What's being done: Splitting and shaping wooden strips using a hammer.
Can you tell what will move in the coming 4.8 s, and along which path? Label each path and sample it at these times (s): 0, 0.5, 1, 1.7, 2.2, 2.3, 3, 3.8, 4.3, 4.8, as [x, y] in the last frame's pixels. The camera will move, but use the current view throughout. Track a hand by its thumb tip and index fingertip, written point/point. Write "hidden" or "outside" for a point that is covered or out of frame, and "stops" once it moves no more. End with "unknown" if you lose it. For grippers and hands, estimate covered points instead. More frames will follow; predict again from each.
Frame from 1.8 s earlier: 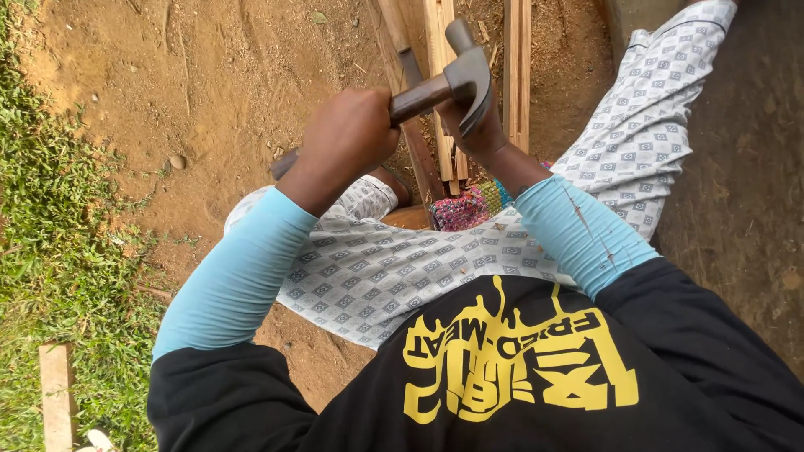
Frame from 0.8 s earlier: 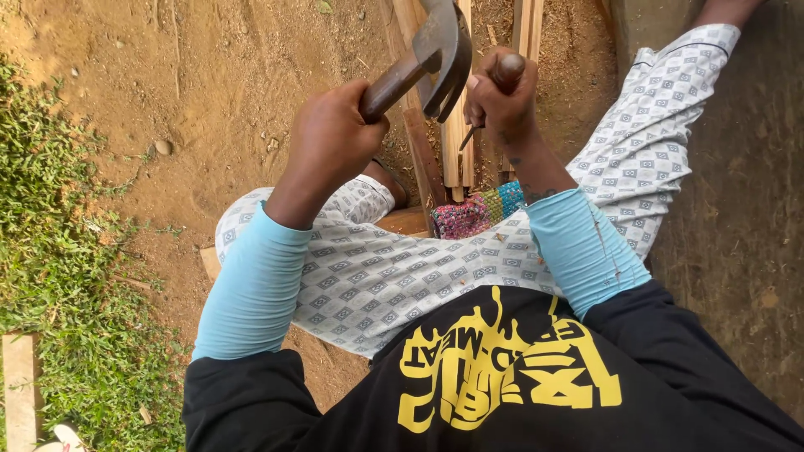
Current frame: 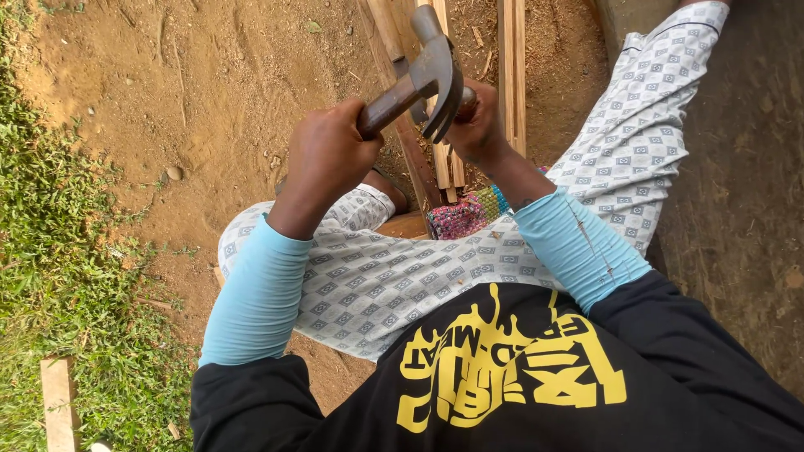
claw hammer with dark wooden handle: [394, 100] [405, 92] [392, 77] [408, 88] [412, 122] [412, 117] [395, 88] [411, 117] [405, 112] [377, 96]
narrow chisel with brown handle: [462, 107] [449, 112] [452, 111] [458, 110] hidden hidden hidden [458, 126] [456, 114] [453, 101]
left hand: [376, 134]/[363, 130] [386, 119]/[368, 114] [377, 102]/[352, 100] [386, 108]/[374, 109] [384, 128]/[371, 125] [382, 139]/[372, 138] [380, 118]/[361, 115] [388, 134]/[373, 134] [386, 135]/[370, 138] [361, 134]/[353, 125]
right hand: [437, 109]/[439, 106] [430, 114]/[439, 123] [430, 111]/[443, 114] [436, 108]/[445, 112] [431, 111]/[440, 109] [430, 112]/[435, 108] [435, 115]/[441, 116] [430, 123]/[433, 115] [430, 111]/[442, 113] [430, 49]/[430, 49]

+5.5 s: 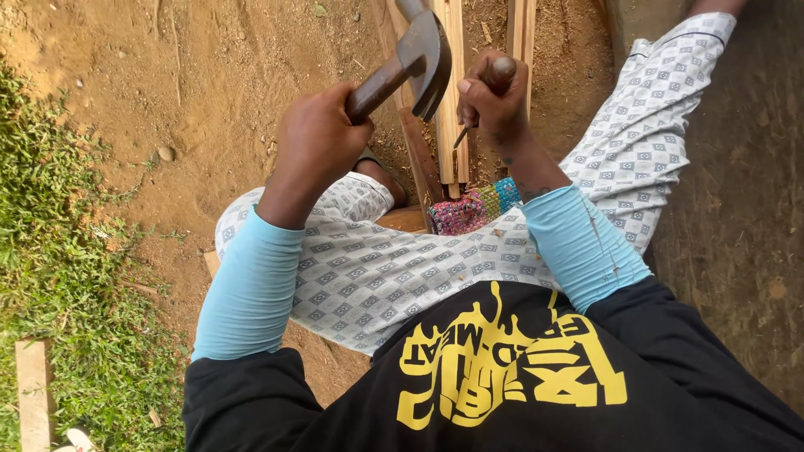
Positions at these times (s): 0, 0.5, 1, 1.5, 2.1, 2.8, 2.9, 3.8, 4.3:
claw hammer with dark wooden handle: [381, 85] [382, 86] [386, 92] [387, 96] [388, 97] [391, 98] [391, 97] [404, 80] [403, 65]
narrow chisel with brown handle: [482, 98] [482, 102] [480, 102] [479, 102] [478, 104] [477, 109] [476, 110] [468, 102] [464, 97]
left hand: [365, 122]/[356, 115] [363, 122]/[355, 119] [366, 128]/[358, 122] [367, 132]/[360, 126] [368, 132]/[362, 124] [371, 132]/[364, 129] [371, 131]/[364, 126] [394, 108]/[371, 106] [383, 92]/[363, 86]
right hand: [465, 81]/[479, 88] [460, 85]/[475, 91] [459, 87]/[472, 93] [458, 86]/[473, 93] [457, 90]/[469, 95] [463, 96]/[467, 85] [459, 96]/[464, 92] [439, 110]/[449, 110] [439, 101]/[450, 105]

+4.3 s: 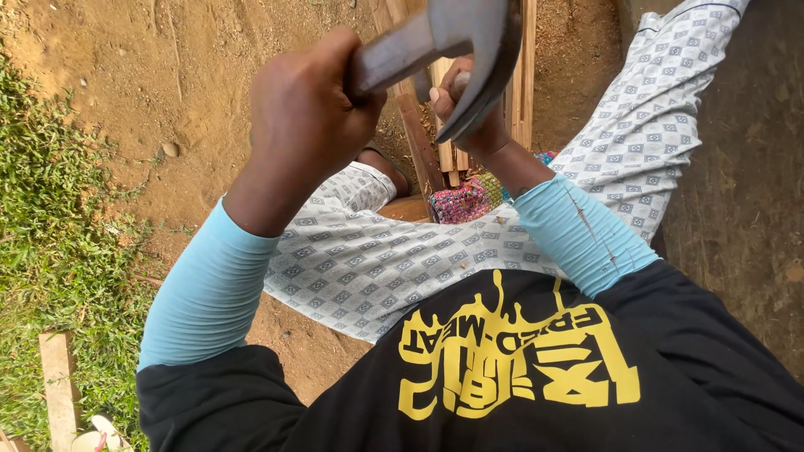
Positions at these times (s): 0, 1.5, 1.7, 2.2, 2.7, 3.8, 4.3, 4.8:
claw hammer with dark wooden handle: [394, 53] [396, 48] [407, 95] [406, 94] [382, 88] [387, 95] [391, 99] [393, 103]
narrow chisel with brown handle: [461, 88] hidden hidden hidden [498, 114] [483, 106] stops
left hand: [375, 82]/[354, 76] [376, 79]/[356, 80] [373, 115]/[363, 115] [373, 112]/[364, 106] [369, 122]/[354, 114] [378, 127]/[363, 123] [381, 131]/[366, 124] [382, 136]/[368, 127]
right hand: [436, 93]/[447, 96] [432, 86]/[446, 93] [433, 95]/[439, 96] [442, 96]/[444, 93] [477, 106]/[492, 111] [464, 94]/[475, 99] stops

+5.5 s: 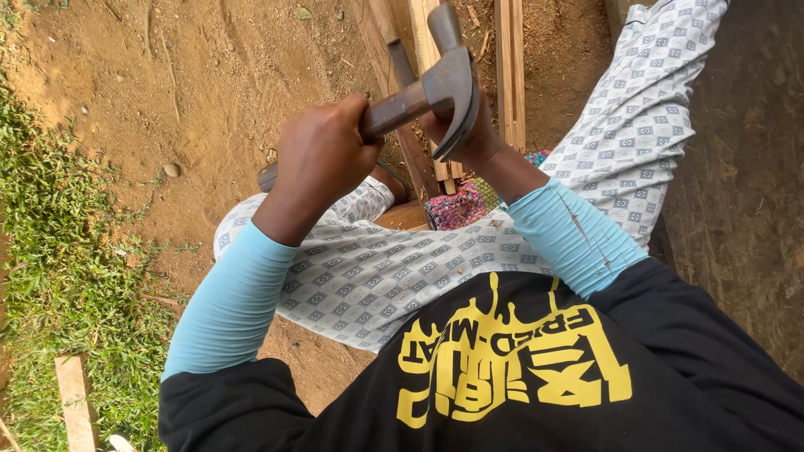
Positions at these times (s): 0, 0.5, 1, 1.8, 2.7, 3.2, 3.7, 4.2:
claw hammer with dark wooden handle: [396, 109] [398, 117] [398, 115] [369, 62] [382, 85] [395, 106] [382, 96] [363, 86]
narrow chisel with brown handle: hidden hidden hidden [455, 100] hidden hidden [445, 136] [447, 96]
left hand: [376, 134]/[360, 130] [372, 136]/[359, 134] [370, 141]/[361, 141] [361, 92]/[343, 90] [369, 110]/[353, 111] [365, 132]/[356, 127] [360, 120]/[349, 116] [348, 125]/[339, 119]
right hand: [425, 108]/[435, 109] [427, 104]/[426, 93] [423, 104]/[430, 103] [422, 99]/[438, 110] [419, 99]/[432, 105] [418, 98]/[427, 95] [425, 95]/[427, 102] [418, 42]/[429, 62]

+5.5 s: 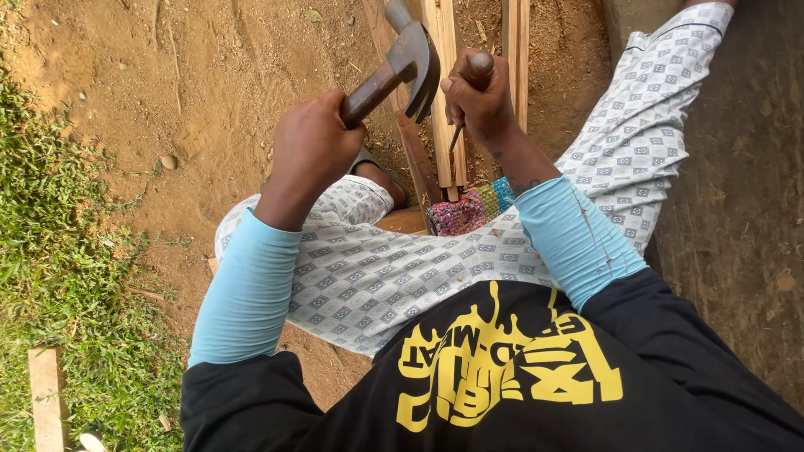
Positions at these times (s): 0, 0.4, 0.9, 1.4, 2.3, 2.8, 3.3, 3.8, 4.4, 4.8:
claw hammer with dark wooden handle: [373, 90] [376, 93] [378, 97] [386, 96] [396, 89] [404, 94] [387, 103] [379, 96] [386, 104] [389, 107]
narrow chisel with brown handle: [469, 98] [467, 98] [466, 100] [462, 98] [450, 98] [459, 106] [469, 114] [475, 111] stops
left hand: [358, 128]/[348, 120] [358, 131]/[349, 122] [360, 132]/[350, 124] [374, 127]/[361, 121] [370, 116]/[360, 108] [379, 117]/[365, 112] [382, 133]/[366, 131] [377, 125]/[360, 128] [381, 136]/[363, 135] [381, 141]/[368, 138]
right hand: [446, 80]/[460, 90] [445, 81]/[459, 91] [446, 84]/[455, 90] [425, 94]/[430, 96] [432, 99]/[439, 110] [437, 102]/[446, 96] [460, 101]/[463, 108] [451, 100]/[465, 109] [460, 101]/[467, 101] [462, 98]/[468, 103]

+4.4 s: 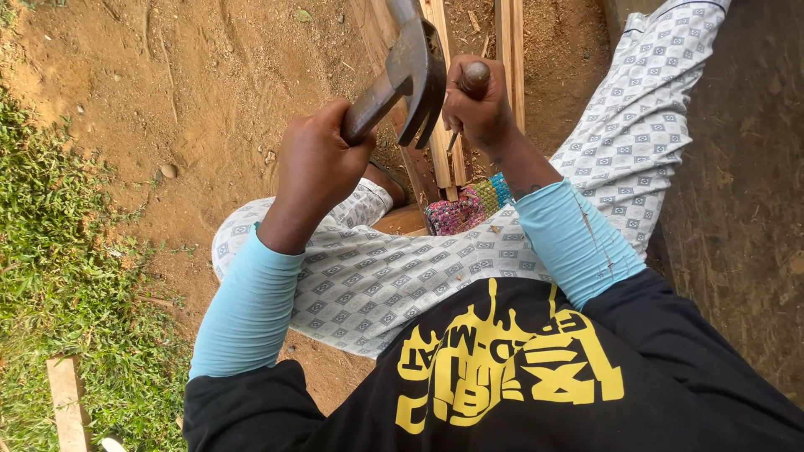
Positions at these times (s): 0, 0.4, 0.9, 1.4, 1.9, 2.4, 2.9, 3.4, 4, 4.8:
claw hammer with dark wooden handle: [373, 103] [376, 105] [392, 107] [399, 116] [409, 115] [404, 106] stops
left hand: [369, 136]/[351, 135] [371, 141]/[356, 139] [382, 138]/[369, 130] [373, 134]/[359, 134] [376, 137]/[365, 134] [373, 136]/[365, 130] [374, 135]/[366, 130] [369, 132]/[365, 128] [371, 125]/[362, 120] [375, 136]/[366, 130]
right hand: [450, 95]/[457, 94] [451, 91]/[457, 96] [429, 101]/[436, 94] [426, 110]/[430, 105] [430, 116]/[438, 114] [431, 100]/[446, 98] [418, 104]/[428, 99] [417, 102]/[426, 101] [424, 102]/[433, 106] [423, 104]/[433, 107]

